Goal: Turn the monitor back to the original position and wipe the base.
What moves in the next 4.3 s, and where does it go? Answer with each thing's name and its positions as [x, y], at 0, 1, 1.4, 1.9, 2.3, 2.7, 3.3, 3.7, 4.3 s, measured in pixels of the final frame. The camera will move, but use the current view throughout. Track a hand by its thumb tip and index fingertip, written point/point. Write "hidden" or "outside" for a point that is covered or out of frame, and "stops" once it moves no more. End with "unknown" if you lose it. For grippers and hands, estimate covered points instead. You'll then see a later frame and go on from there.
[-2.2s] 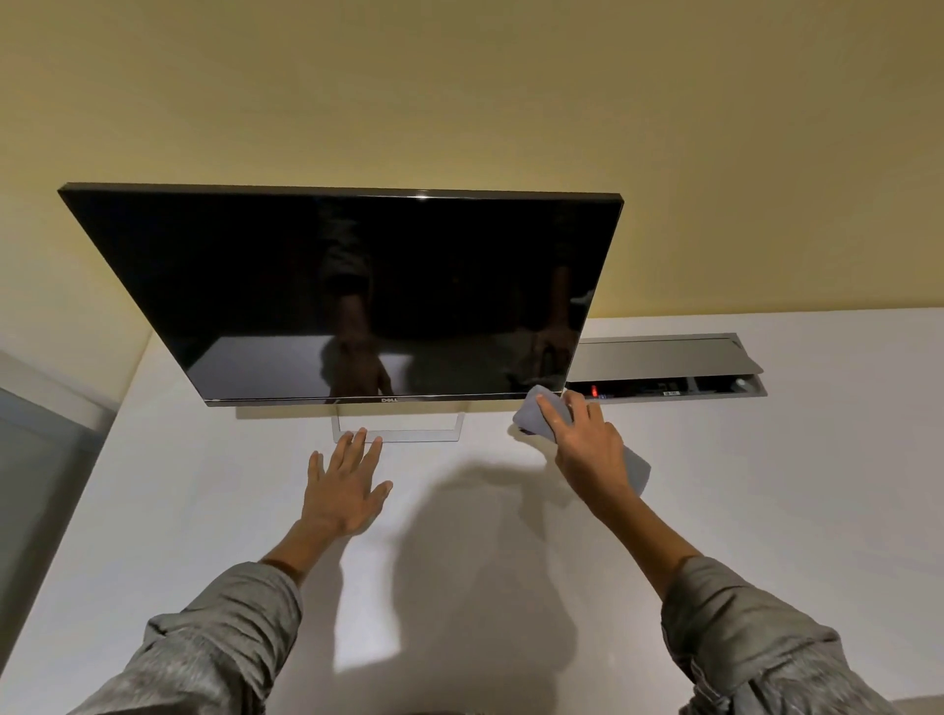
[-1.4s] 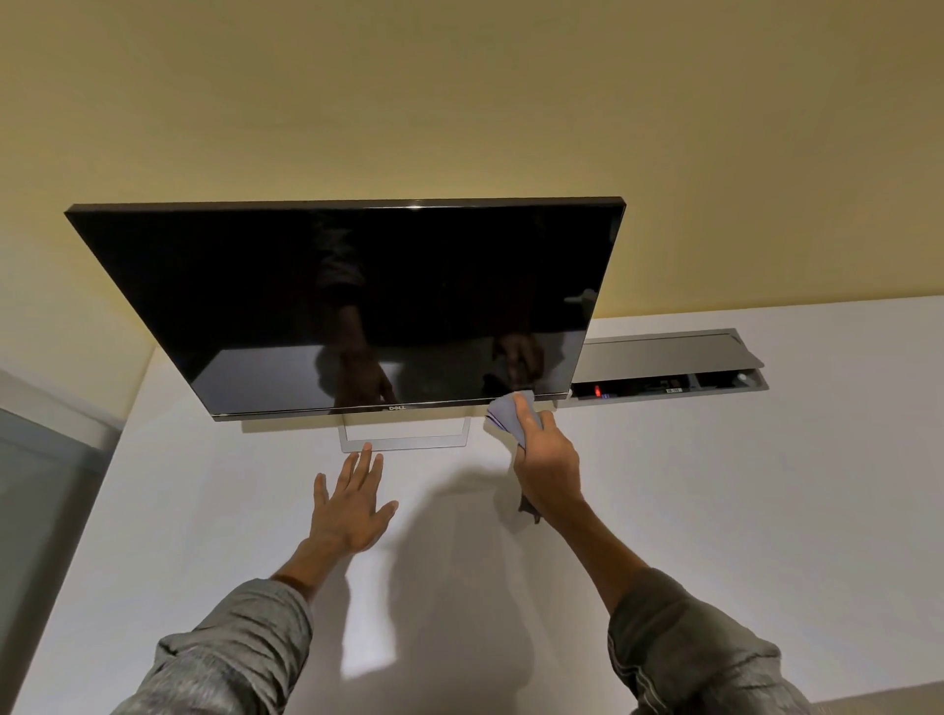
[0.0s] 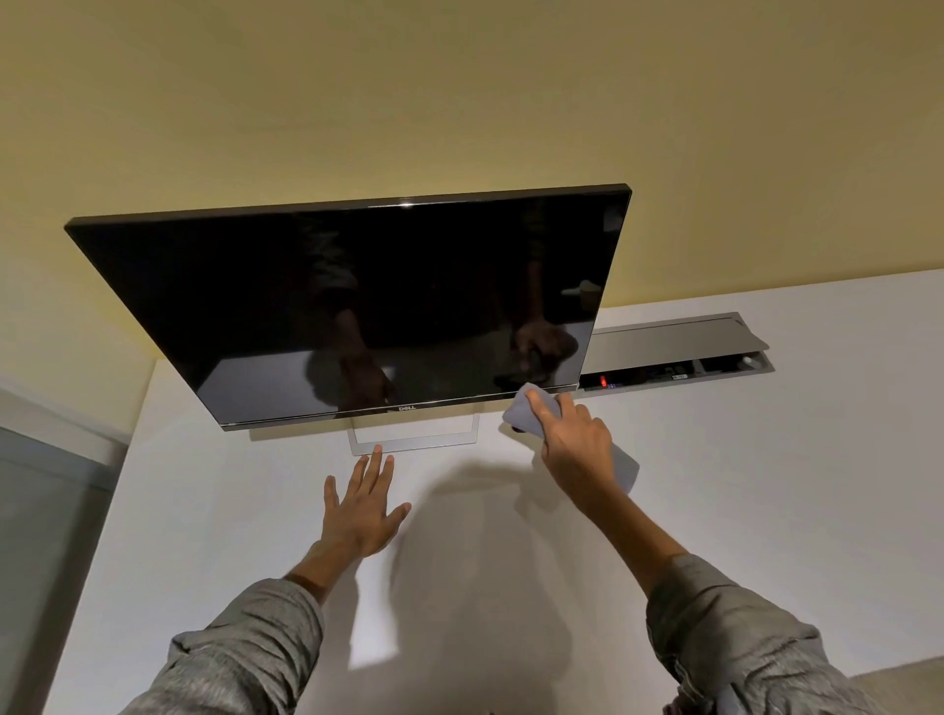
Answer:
gray cleaning cloth: [533, 413] [529, 465] [520, 458] [530, 467] [616, 395] [565, 391] [576, 405] [549, 410] [568, 405]
left hand: [408, 501]/[386, 455] [439, 478]/[417, 463] [508, 419]/[500, 423] [514, 416]/[511, 416] [456, 453]/[432, 428] [399, 482]/[376, 438] stops
right hand: [543, 440]/[538, 389] [528, 415]/[521, 430] [549, 405]/[533, 420] [530, 425]/[540, 415] [621, 397]/[637, 389] [562, 424]/[561, 367] [575, 425]/[586, 390] [532, 429]/[536, 402] [566, 423]/[569, 384]

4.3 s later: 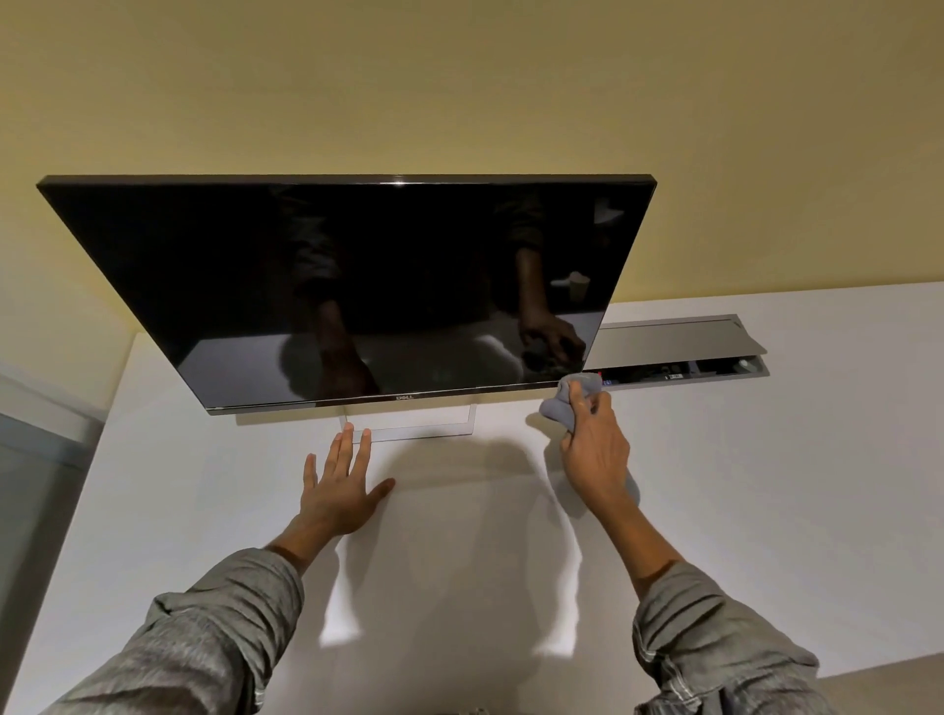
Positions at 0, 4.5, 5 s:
gray cleaning cloth: [569, 401] [228, 435] [312, 427]
right hand: [566, 420]/[572, 380] [235, 457]/[227, 405] [307, 450]/[307, 399]

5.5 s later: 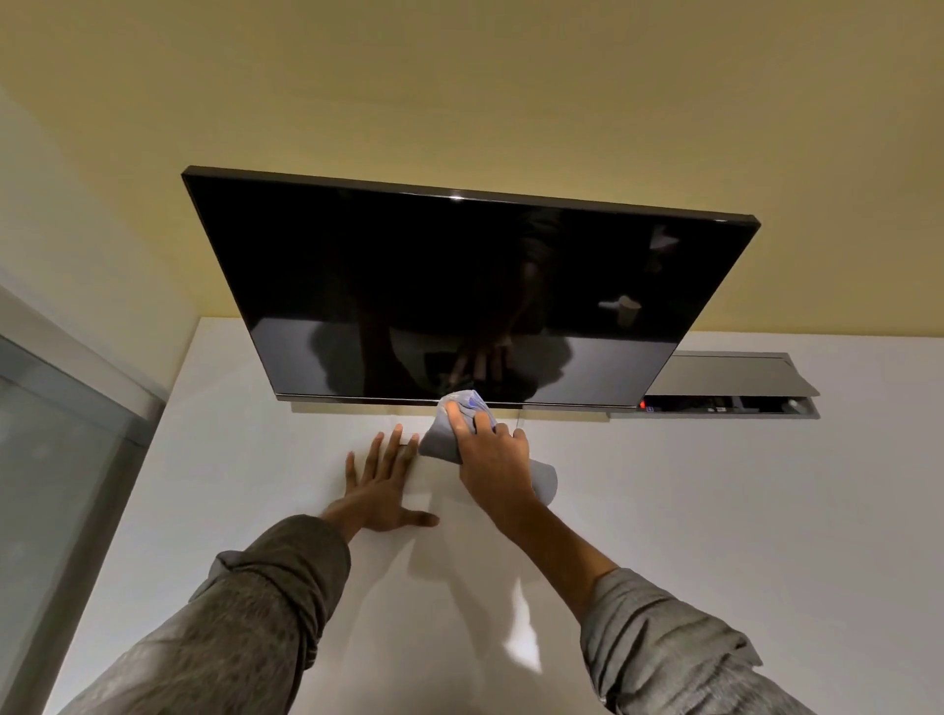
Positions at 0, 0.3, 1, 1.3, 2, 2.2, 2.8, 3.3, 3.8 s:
gray cleaning cloth: [454, 426] [506, 427] [592, 429] [621, 423] [602, 426] [575, 426] [624, 424] [570, 425] [605, 421]
right hand: [462, 449]/[459, 398] [516, 449]/[510, 399] [599, 458]/[599, 405] [630, 469]/[630, 416] [590, 441]/[598, 399] [583, 454]/[586, 404] [618, 443]/[625, 400] [580, 450]/[574, 397] [595, 440]/[604, 400]

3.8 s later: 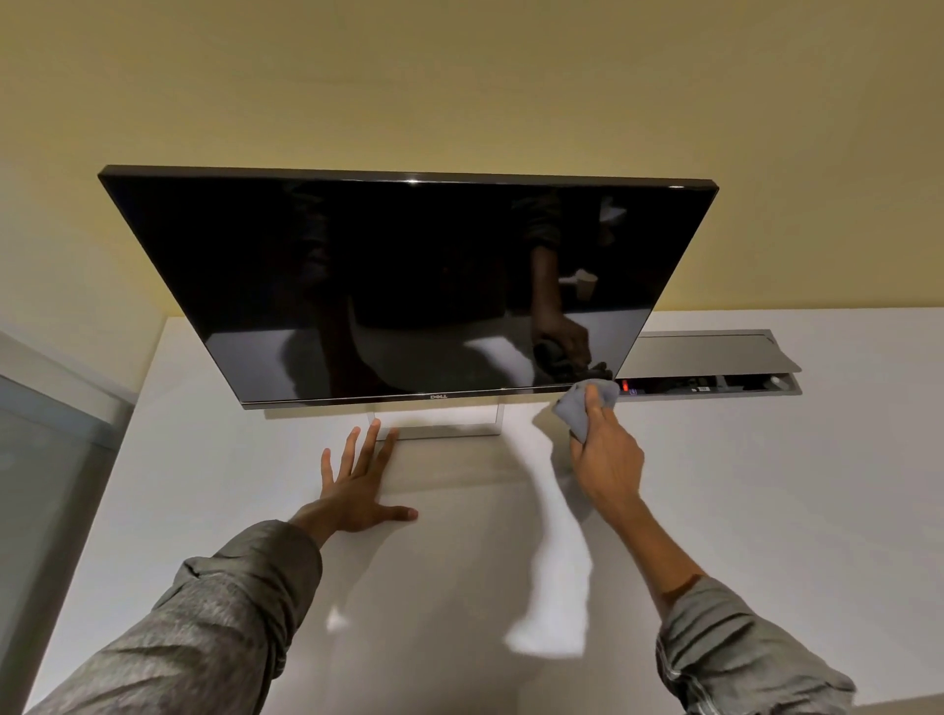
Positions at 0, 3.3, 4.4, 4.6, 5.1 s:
gray cleaning cloth: [583, 408] [426, 421] [609, 408] [614, 416] [607, 476]
left hand: [418, 512]/[390, 429] [406, 535]/[386, 433] [409, 538]/[388, 432] [410, 537]/[388, 431] [546, 458]/[527, 454]
right hand: [572, 428]/[581, 387] [441, 443]/[431, 388] [615, 432]/[618, 383] [617, 425]/[618, 390] [630, 447]/[621, 432]

